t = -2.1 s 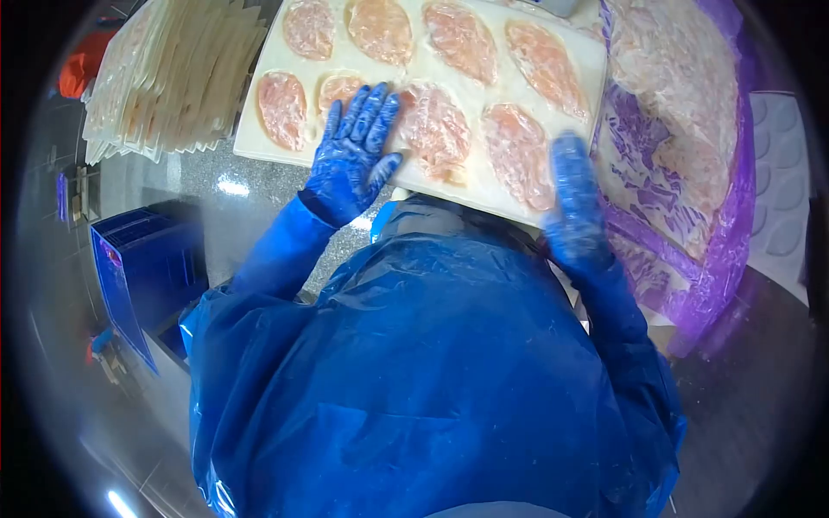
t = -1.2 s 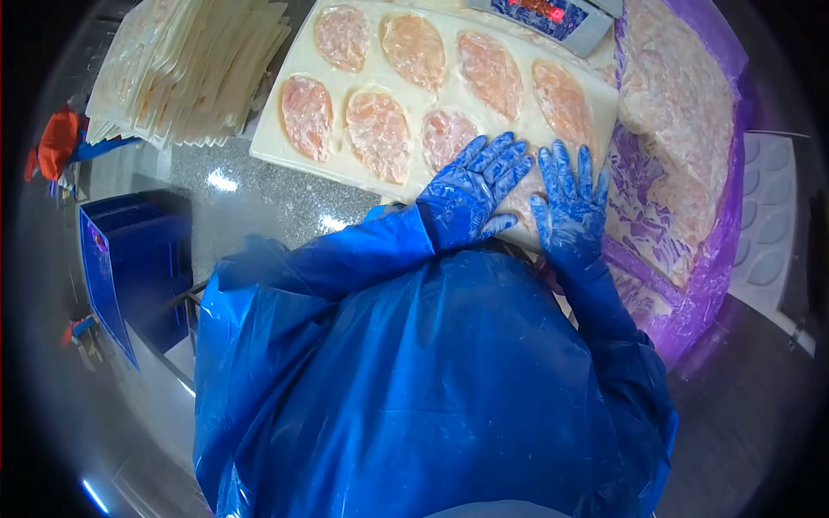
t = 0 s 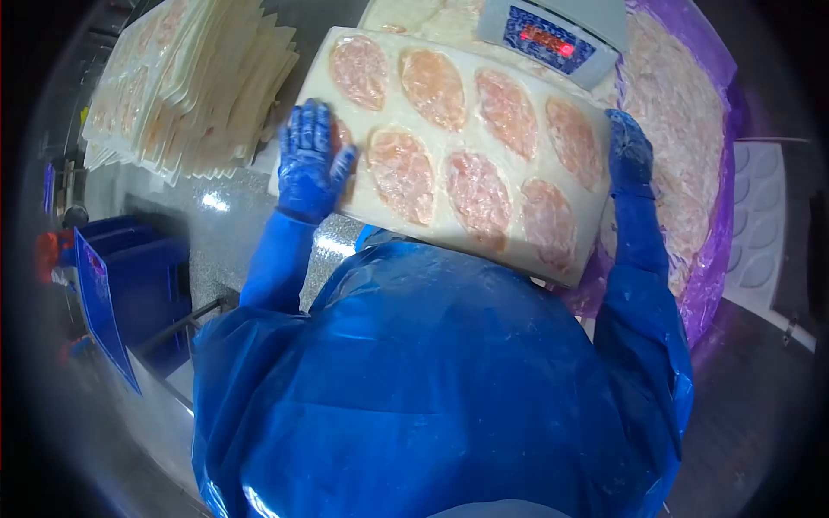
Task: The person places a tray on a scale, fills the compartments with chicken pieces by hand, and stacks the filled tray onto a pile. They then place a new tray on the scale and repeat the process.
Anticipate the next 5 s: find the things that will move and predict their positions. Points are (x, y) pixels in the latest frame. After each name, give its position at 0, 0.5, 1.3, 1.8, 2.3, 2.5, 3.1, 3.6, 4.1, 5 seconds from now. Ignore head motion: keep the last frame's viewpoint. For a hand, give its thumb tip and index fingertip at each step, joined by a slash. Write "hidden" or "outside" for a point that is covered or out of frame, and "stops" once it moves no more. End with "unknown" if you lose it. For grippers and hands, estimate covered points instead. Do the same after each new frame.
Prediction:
white mold tray with eight chicken portions: (449, 145) (460, 143) (463, 140) (463, 140) (460, 146) (461, 146) (459, 151) (462, 152) (565, 23) outside
left hand: (350, 149)/(326, 104) (328, 159)/(307, 118) (322, 161)/(305, 121) (316, 160)/(293, 120) (316, 173)/(305, 132) (320, 173)/(306, 131) (272, 150)/(273, 129) (271, 131)/(278, 120) outside (117, 75)/(153, 25)
right hand: (617, 125)/(612, 112) (604, 117)/(605, 108) (612, 109)/(612, 108) (625, 91)/(620, 97) (639, 175)/(624, 168) (638, 175)/(622, 167) (634, 197)/(615, 188) (633, 231)/(609, 218) (689, 97)/(667, 91) outside

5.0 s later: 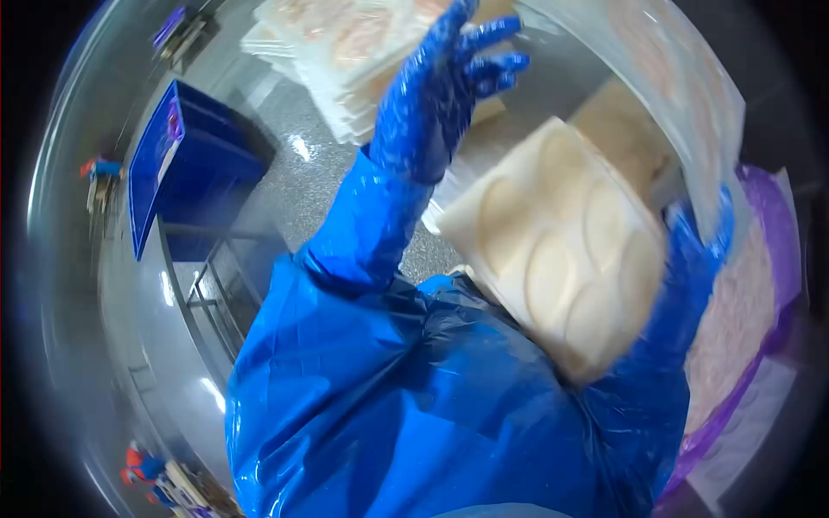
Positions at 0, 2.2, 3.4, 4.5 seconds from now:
white mold tray with eight chicken portions: (654, 65) outside stops
white mold tray with oval compartments: (567, 243) (567, 243) (567, 243) (570, 300)
left hand: (443, 25)/(484, 8) (564, 132)/(571, 91) (567, 129)/(578, 103) (629, 223)/(623, 213)
right hand: (692, 199)/(704, 182) (707, 278)/(710, 269) (726, 229)/(730, 219) (676, 345)/(679, 341)

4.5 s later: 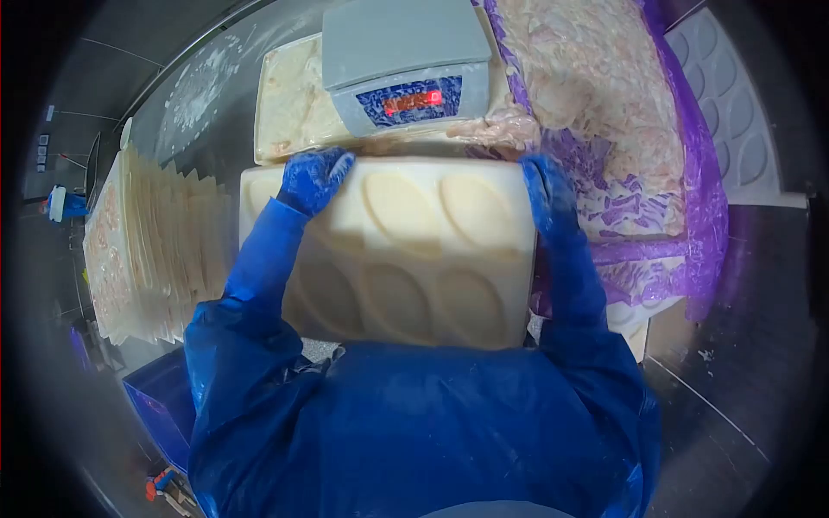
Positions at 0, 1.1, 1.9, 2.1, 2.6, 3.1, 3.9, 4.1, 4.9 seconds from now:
white mold tray with oval compartments: (395, 253) (399, 248) (399, 248) (399, 248) (381, 218) (387, 211) (383, 209) (378, 208) (374, 208)
handful of raw chicken pieces: hidden hidden (552, 94) (523, 135) (436, 203) stops
left hand: (349, 154)/(344, 150) (530, 147)/(526, 132) (546, 84)/(556, 72) (502, 100)/(529, 98) (257, 288)/(245, 276) (268, 288)/(258, 280) stops
right hand: (528, 160)/(527, 151) (509, 142)/(499, 115) (554, 111)/(561, 67) (523, 163)/(534, 101) (591, 132)/(599, 108) (616, 135)/(629, 125) (588, 142)/(605, 120) (571, 140)/(588, 116) (543, 130)/(557, 101)

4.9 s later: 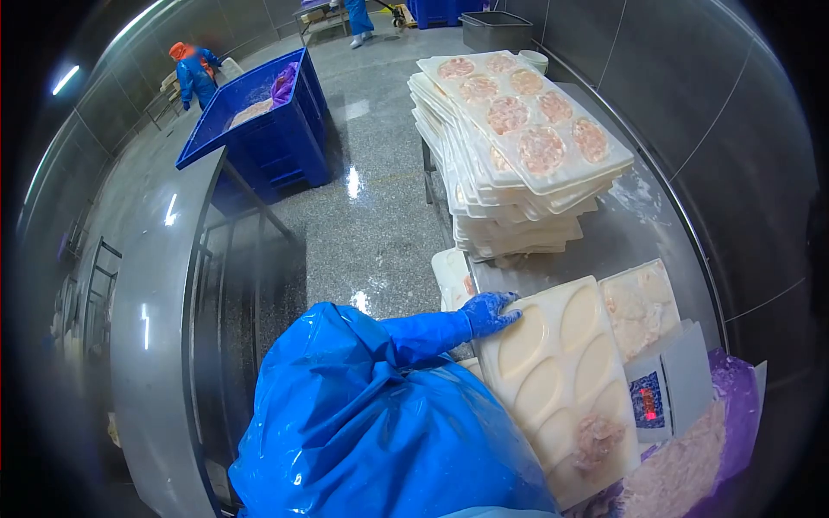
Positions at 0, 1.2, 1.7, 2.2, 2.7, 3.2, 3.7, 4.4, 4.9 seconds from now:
handful of raw chicken pieces: (596, 440) (592, 437) (599, 407) (599, 407) (599, 407) (599, 407) (599, 407) (599, 407) (614, 452)
raw chicken piece: hidden (566, 430) (566, 444) (583, 321) (584, 307) (579, 317) stops
left hand: (517, 314)/(515, 297) (561, 413)/(572, 407) (558, 447)/(571, 441) (572, 298)/(591, 296) (567, 290)/(580, 298) (572, 313)/(573, 312) (559, 318)/(575, 312) (588, 349)/(607, 323) (596, 432)/(615, 425)
right hand: (621, 475)/(641, 476) (569, 445)/(583, 439) (566, 450)/(582, 443) (609, 339)/(615, 330) (574, 329)/(578, 317) (570, 331)/(574, 322) (565, 336)/(572, 323) (610, 438)/(616, 425) (563, 471)/(574, 459)

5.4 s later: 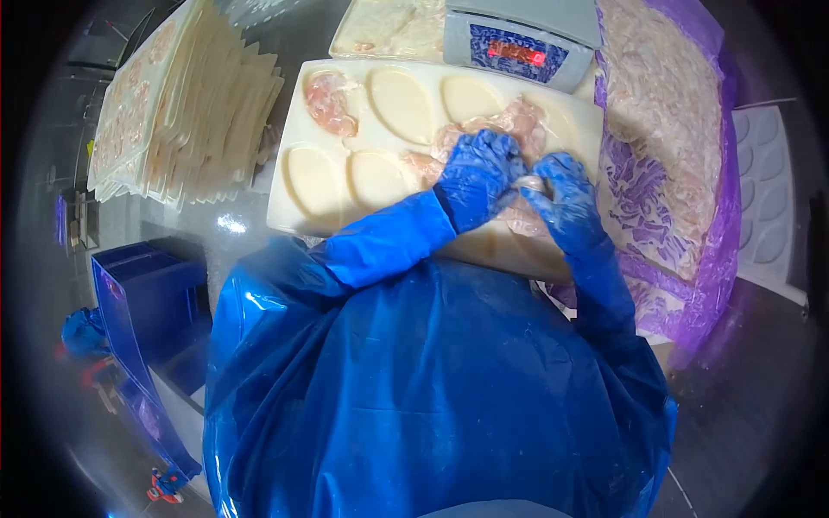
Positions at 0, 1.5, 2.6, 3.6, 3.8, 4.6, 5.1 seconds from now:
handful of raw chicken pieces: (505, 149) (415, 141) (415, 141) (415, 141) (415, 141) (492, 188) (441, 195)
raw chicken piece: (528, 185) (372, 91) (372, 91) (401, 100) stops
raw chicken piece: hidden hidden hidden hidden hidden (500, 163) (483, 154)
left hand: (511, 190)/(519, 159) (373, 54)/(380, 42) (400, 164)/(421, 115) (387, 104)/(388, 64) (411, 100)/(401, 54) (465, 156)/(467, 138) (471, 159)/(475, 146)
right hand: (531, 183)/(539, 165) (406, 162)/(395, 130) (519, 150)/(510, 131) (422, 153)/(404, 131) (508, 152)/(501, 126) (537, 199)/(545, 191) (487, 169)/(489, 144)

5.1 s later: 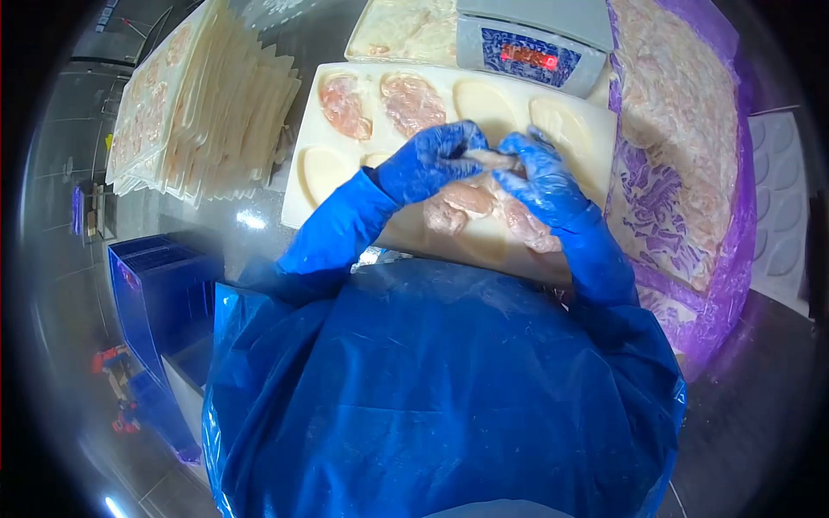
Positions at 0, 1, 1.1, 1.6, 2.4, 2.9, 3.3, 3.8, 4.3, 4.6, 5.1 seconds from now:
raw chicken piece: (492, 159) (567, 144) (564, 142) (562, 138) stops
raw chicken piece: (466, 198) (466, 198) (466, 198) (466, 198) (466, 198) (466, 198) (466, 198) (478, 185) (498, 130) (496, 131) (493, 125)
left hand: (481, 165)/(485, 151) (540, 169)/(556, 147) (542, 184)/(555, 161) (563, 199)/(576, 188) (385, 99)/(373, 62) (390, 85)/(382, 49) (377, 80)/(354, 46) (456, 196)/(463, 171) (461, 118)/(481, 105) (469, 109)/(489, 102) (456, 113)/(487, 105)
right hand: (498, 175)/(500, 149) (592, 186)/(598, 161) (580, 203)/(586, 182) (572, 216)/(580, 203) (393, 139)/(389, 125) (471, 166)/(463, 149) (517, 186)/(508, 173) (476, 197)/(483, 177) (514, 130)/(511, 100) (515, 127)/(510, 102) (504, 160)/(499, 150)

